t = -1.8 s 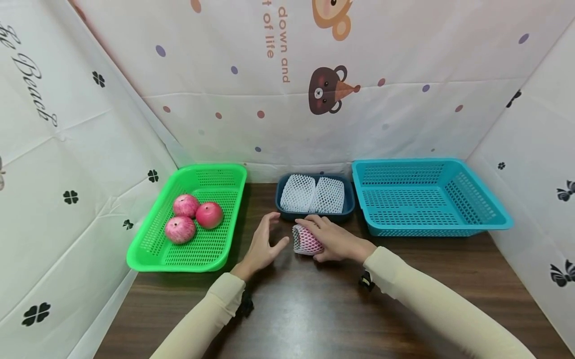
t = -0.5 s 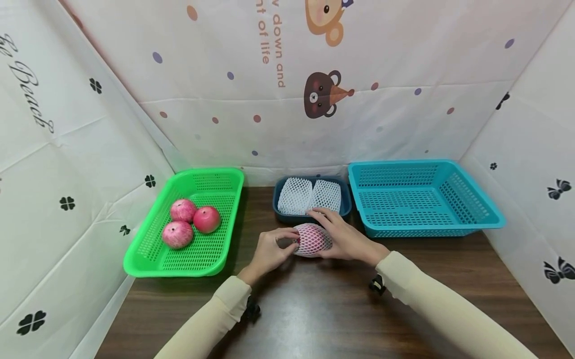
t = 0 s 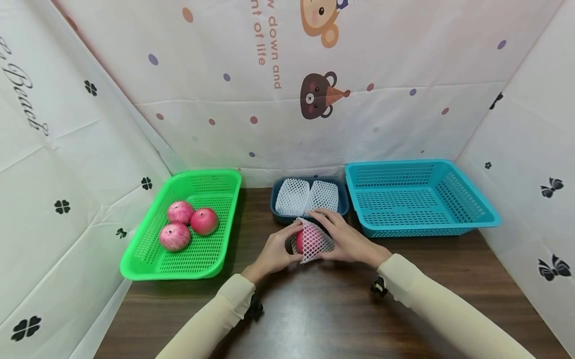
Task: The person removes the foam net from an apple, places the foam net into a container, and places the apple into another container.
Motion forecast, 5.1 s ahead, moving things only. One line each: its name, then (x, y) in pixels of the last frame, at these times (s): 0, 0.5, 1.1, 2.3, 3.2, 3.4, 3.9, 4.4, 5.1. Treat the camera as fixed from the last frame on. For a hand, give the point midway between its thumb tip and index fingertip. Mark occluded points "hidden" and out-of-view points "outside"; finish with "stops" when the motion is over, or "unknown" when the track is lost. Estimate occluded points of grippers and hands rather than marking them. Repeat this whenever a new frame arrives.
red apple: (308, 241) (310, 241) (308, 239) (294, 239) (290, 240) (288, 241) (283, 241) stops
white foam net: (314, 240) (320, 242) (318, 242) (306, 241) (298, 241) (298, 240) (298, 240) (300, 238) (308, 224)
left hand: (306, 244) (311, 245) (307, 241) (296, 242) (292, 245) (292, 244) (288, 243) stops
right hand: (314, 237) (321, 238) (325, 240) (315, 241) (312, 238) (313, 238) (314, 237) (316, 231) (320, 213)

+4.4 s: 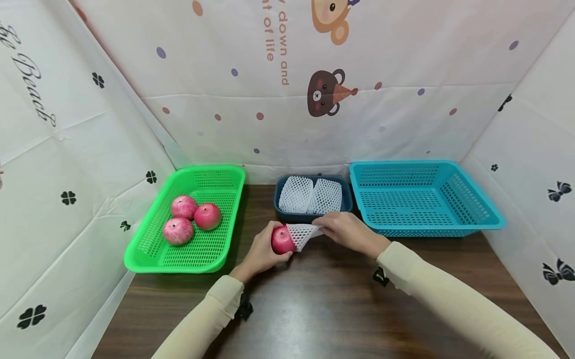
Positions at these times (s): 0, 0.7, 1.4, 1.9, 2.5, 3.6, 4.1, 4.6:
white foam net: (303, 235) (311, 223) (309, 210) (311, 198) (323, 183) (324, 190) stops
right hand: (319, 229) (323, 212) (322, 209) (323, 198) (331, 183) (332, 192) (329, 204) (323, 200)

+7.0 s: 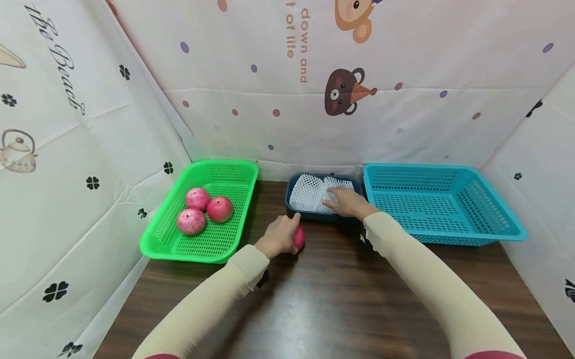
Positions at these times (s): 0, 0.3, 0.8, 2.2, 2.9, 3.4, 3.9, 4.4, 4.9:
red apple: (295, 236) (296, 236) (296, 236) (277, 205) (254, 191) (237, 184) (229, 183) (223, 184) (224, 184)
left hand: (299, 238) (299, 238) (299, 239) (280, 209) (256, 192) (239, 184) (229, 183) stops
right hand: (327, 197) (325, 197) (315, 219) (294, 221) (274, 224) (257, 224) (245, 222) (236, 224) (236, 224)

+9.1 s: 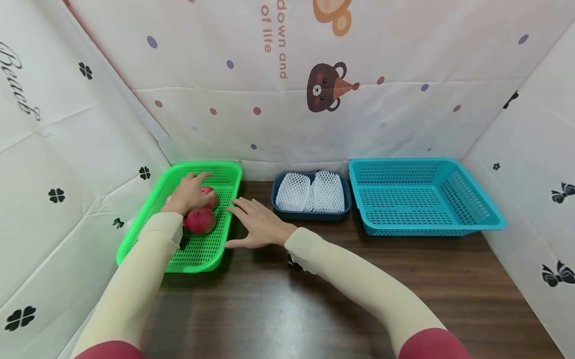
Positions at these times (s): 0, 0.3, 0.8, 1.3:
right hand: (227, 227) (239, 223) (271, 212) unknown

